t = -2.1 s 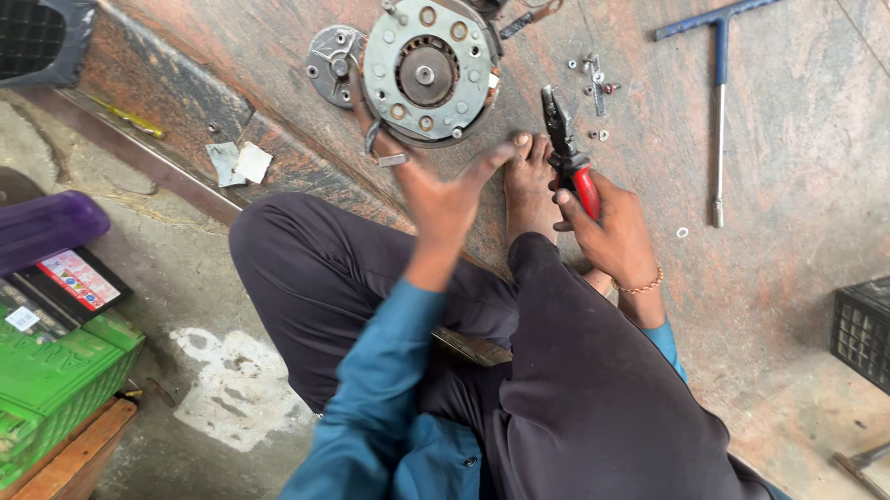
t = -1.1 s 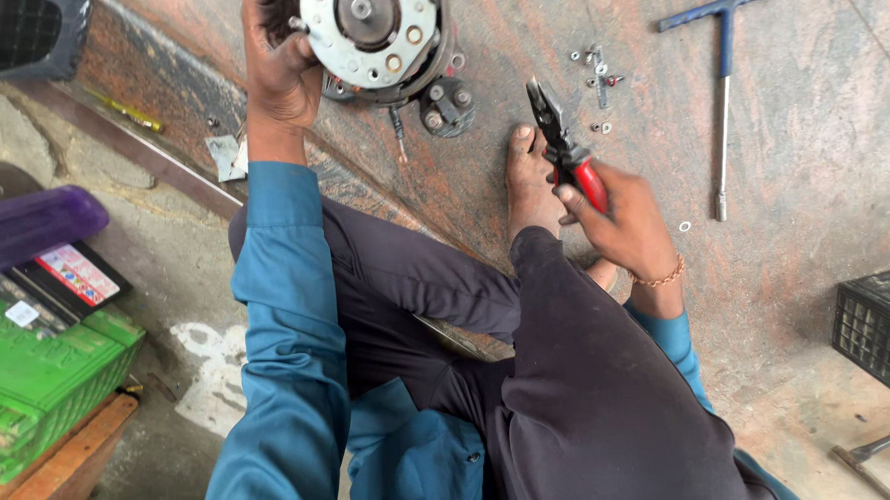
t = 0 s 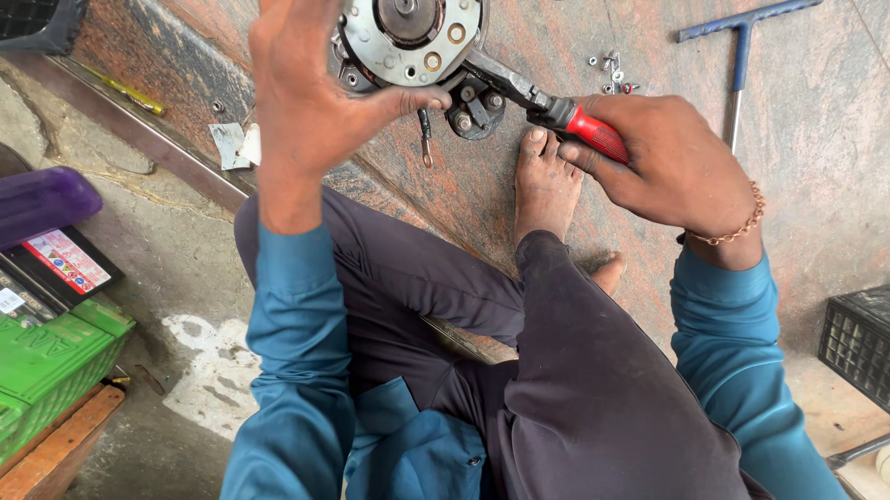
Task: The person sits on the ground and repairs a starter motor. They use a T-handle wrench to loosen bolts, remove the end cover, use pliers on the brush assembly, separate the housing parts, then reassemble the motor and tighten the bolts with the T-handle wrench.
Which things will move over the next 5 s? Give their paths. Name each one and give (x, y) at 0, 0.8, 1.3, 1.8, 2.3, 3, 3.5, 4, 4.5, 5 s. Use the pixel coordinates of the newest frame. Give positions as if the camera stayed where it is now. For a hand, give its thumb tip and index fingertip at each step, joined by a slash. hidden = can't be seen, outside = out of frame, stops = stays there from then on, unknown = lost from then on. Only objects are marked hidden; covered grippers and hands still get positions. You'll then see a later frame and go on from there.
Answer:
red-handled pliers: (553, 111) (553, 110) (560, 115) (560, 139) (511, 155) (504, 153) (501, 151) (496, 155) (484, 152) (467, 149)
starter motor with red housing and solenoid: (417, 49) (419, 52) (421, 50) (425, 47) (420, 50) (416, 48) (416, 42) (415, 52) (409, 58) (398, 52)
silver ring-shaped brush holder plate: (409, 19) (411, 19) (412, 19) (414, 18) (412, 20) (411, 18) (412, 11) (411, 23) (405, 33) (387, 29)
left hand: (432, 104)/outside (452, 91)/outside (456, 84)/outside (445, 91)/outside (452, 94)/outside (423, 49)/outside (408, 34)/outside (411, 31)/(392, 4) (386, 48)/(383, 8) (401, 115)/(377, 89)
right hand: (568, 159)/(573, 123) (563, 158)/(565, 121) (570, 161)/(564, 137) (574, 197)/(570, 187) (520, 210)/(513, 202) (504, 208)/(500, 193) (490, 216)/(515, 159) (491, 221)/(482, 184) (490, 199)/(466, 189) (493, 190)/(458, 195)

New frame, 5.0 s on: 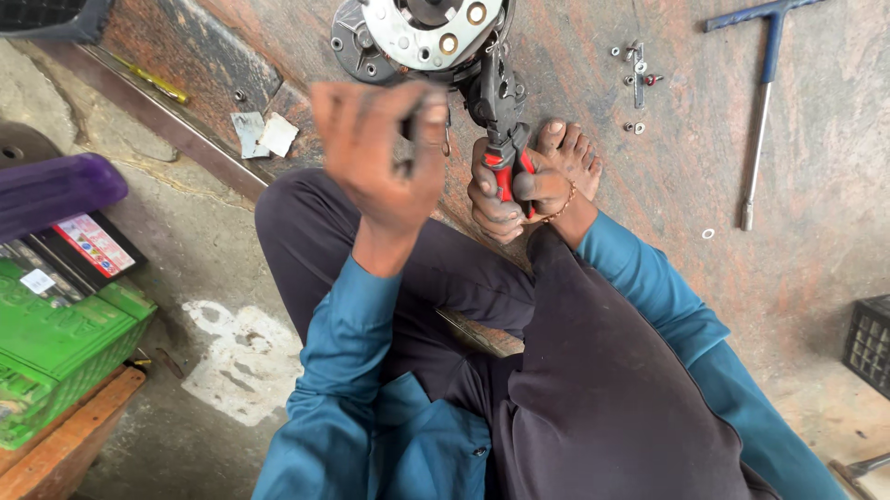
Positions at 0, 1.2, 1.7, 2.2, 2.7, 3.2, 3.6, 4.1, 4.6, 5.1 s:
red-handled pliers: (503, 139) (508, 154) (521, 139) (517, 139) (510, 140) (518, 144) (511, 148) (519, 147) (529, 159) (552, 169)
starter motor with red housing and solenoid: (442, 35) (426, 41) (444, 35) (442, 37) (434, 33) (432, 34) (423, 35) (415, 41) (414, 36) (433, 29)
silver ring-shaped brush holder plate: (432, 11) (415, 18) (434, 13) (431, 19) (427, 13) (423, 18) (417, 18) (404, 31) (401, 25) (386, 21)
black cylindrical motor casing: (442, 28) (423, 34) hidden hidden hidden hidden hidden hidden hidden (430, 20)
left hand: (442, 102)/(418, 74) (456, 86)/(436, 76) (471, 72)/(468, 46) (475, 66)/(472, 43) (468, 77)/(466, 51) (469, 81)/(466, 62) (471, 67)/(456, 95) (452, 77)/(442, 75) (436, 76)/(439, 103) (410, 96)/(414, 79)
right hand: (530, 181)/(491, 186) (511, 196)/(517, 189) (505, 180)/(523, 147) (505, 181)/(500, 145) (533, 189)/(490, 180) (538, 185)/(498, 183) (522, 191)/(493, 176) (552, 179)/(509, 184) (551, 199)/(521, 183) (554, 219)/(546, 194)

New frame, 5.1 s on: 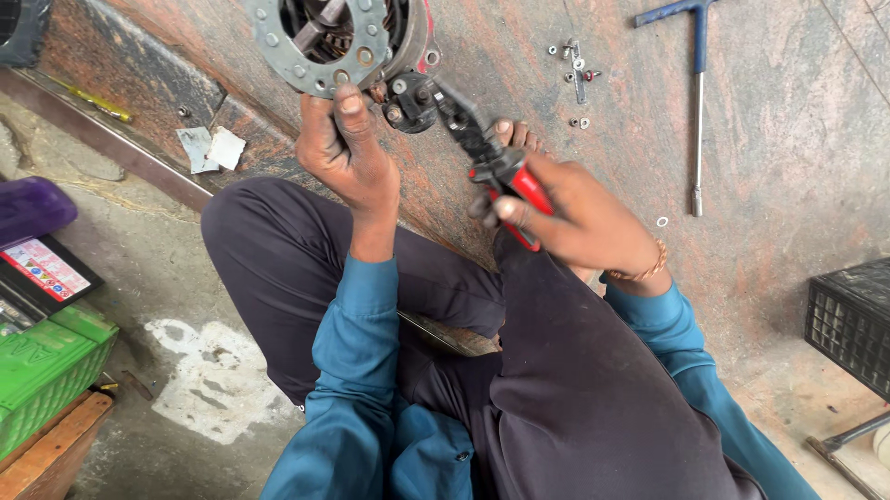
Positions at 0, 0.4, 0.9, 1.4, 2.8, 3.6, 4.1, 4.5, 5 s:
red-handled pliers: (495, 161) (460, 150) (465, 150) (496, 130) (560, 22) (555, 133) (583, 127) (585, 136) (585, 136)
starter motor with red housing and solenoid: (369, 33) (363, 44) (363, 47) (372, 39) (388, 19) (377, 11) (376, 9) (366, 3) (362, 14)
silver ring-shaped brush holder plate: (320, 28) (331, 31) (333, 36) (353, 27) (400, 13) (463, 12) (463, 12) (446, 13) (442, 20)
black cylindrical motor casing: (364, 25) (356, 36) (358, 40) (365, 34) (372, 16) (369, 6) (367, 4) outside (352, 9)
left hand: (351, 98)/(357, 83) (369, 99)/(375, 117) (378, 94)/(385, 87) (382, 91)/(383, 95) (420, 102)/(390, 86) (456, 84)/(421, 68) (448, 79)/(422, 68) (453, 90)/(415, 66) (461, 94)/(385, 79)
right hand: (500, 209)/(494, 186) (466, 203)/(471, 129) (473, 218)/(473, 115) (524, 183)/(485, 91) (627, 63)/(578, 36) (548, 166)/(562, 100) (576, 135)/(599, 99) (503, 3)/outside outside

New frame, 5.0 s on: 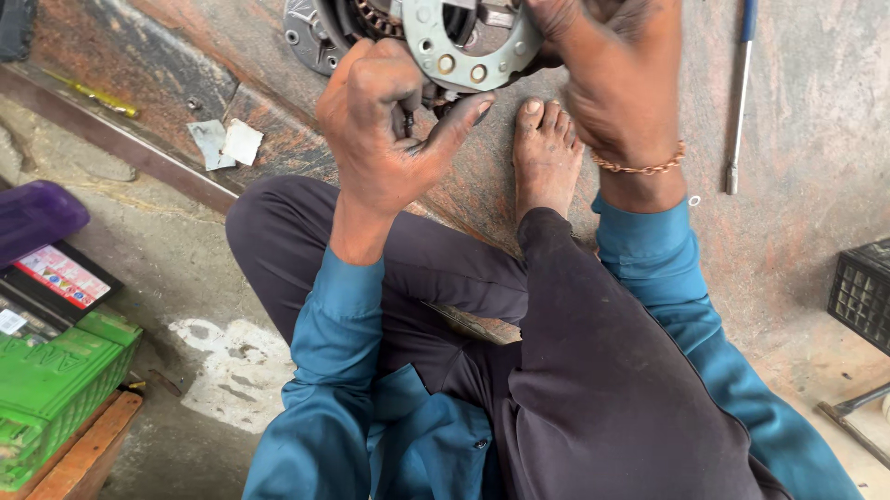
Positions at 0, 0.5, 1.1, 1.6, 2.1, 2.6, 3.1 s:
starter motor with red housing and solenoid: (389, 22) (400, 23) (400, 23) (400, 23) (400, 23) (411, 21) (436, 33)
silver ring-shaped brush holder plate: (474, 28) (521, 101) (543, 62) hidden hidden hidden hidden
black cylindrical motor casing: (381, 19) (393, 19) (393, 19) (393, 19) (399, 19) (398, 17) (437, 27)
left hand: (490, 100)/(417, 92) (455, 122)/(391, 106) (268, 98)/(254, 75) (300, 52)/(278, 1) (317, 79)/(280, 23) (504, 164)/(329, 47) (464, 165)/(346, 28)

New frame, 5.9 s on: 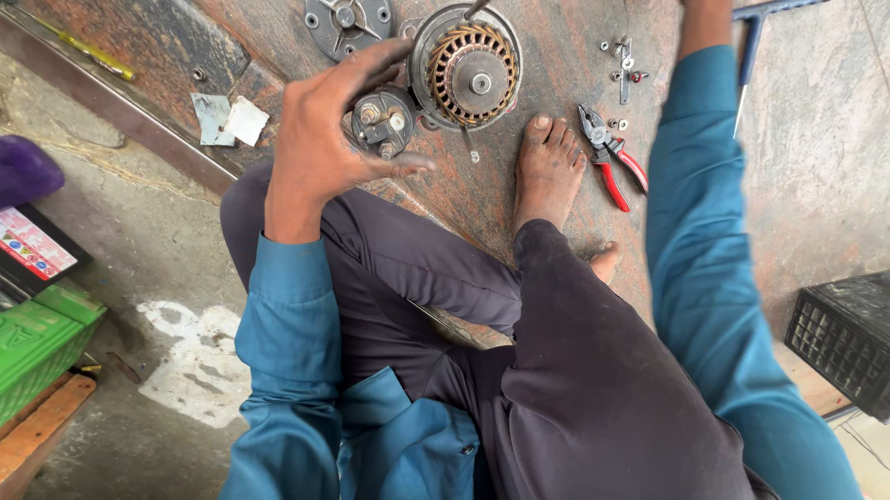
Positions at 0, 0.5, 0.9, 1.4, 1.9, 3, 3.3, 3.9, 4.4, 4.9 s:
starter motor with red housing and solenoid: (459, 83) (455, 77) (434, 56) (425, 63) (418, 55) outside outside (329, 63) (416, 80) (471, 46)
left hand: (436, 177)/(406, 51) (441, 155)/(399, 78) (428, 110)/(376, 46) (409, 138)/(369, 4) (400, 104)/(374, 43) (442, 19)/outside outside (293, 102)/(249, 68) (375, 91)/(355, 68) (442, 50)/(422, 39)

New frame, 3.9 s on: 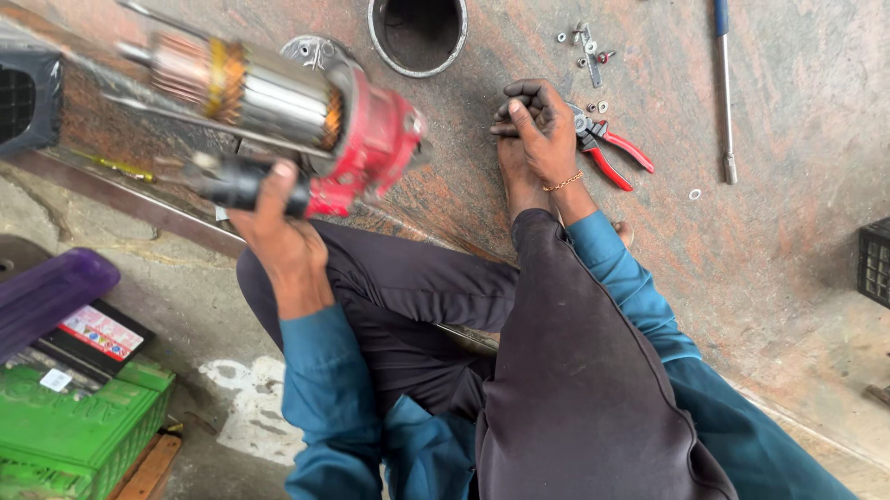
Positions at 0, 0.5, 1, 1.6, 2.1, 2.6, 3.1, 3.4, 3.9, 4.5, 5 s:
starter motor with red housing and solenoid: (313, 122) (398, 114) (442, 69) (449, 57) (445, 69) (444, 64) (440, 67) (440, 65) (440, 66) (441, 66) (442, 79)
left hand: (286, 167)/(245, 146) (358, 137)/(337, 120) (411, 82)/(393, 76) (425, 100)/(445, 107) (315, 55)/(311, 32) (353, 83)/(347, 23) (340, 80)/(340, 30) (327, 75)/(331, 35) (326, 89)/(320, 49) (223, 64)/(188, 30) (388, 187)/(362, 125)
right hand: (508, 98)/(504, 85) (484, 79)/(469, 55) (537, 68)/(531, 61) (528, 74)/(545, 45) (529, 93)/(538, 58) (527, 60)/(537, 18) (524, 58)/(534, 13) (525, 60)/(533, 16) (524, 68)/(533, 28) (527, 70)/(534, 32) (587, 98)/(602, 72)

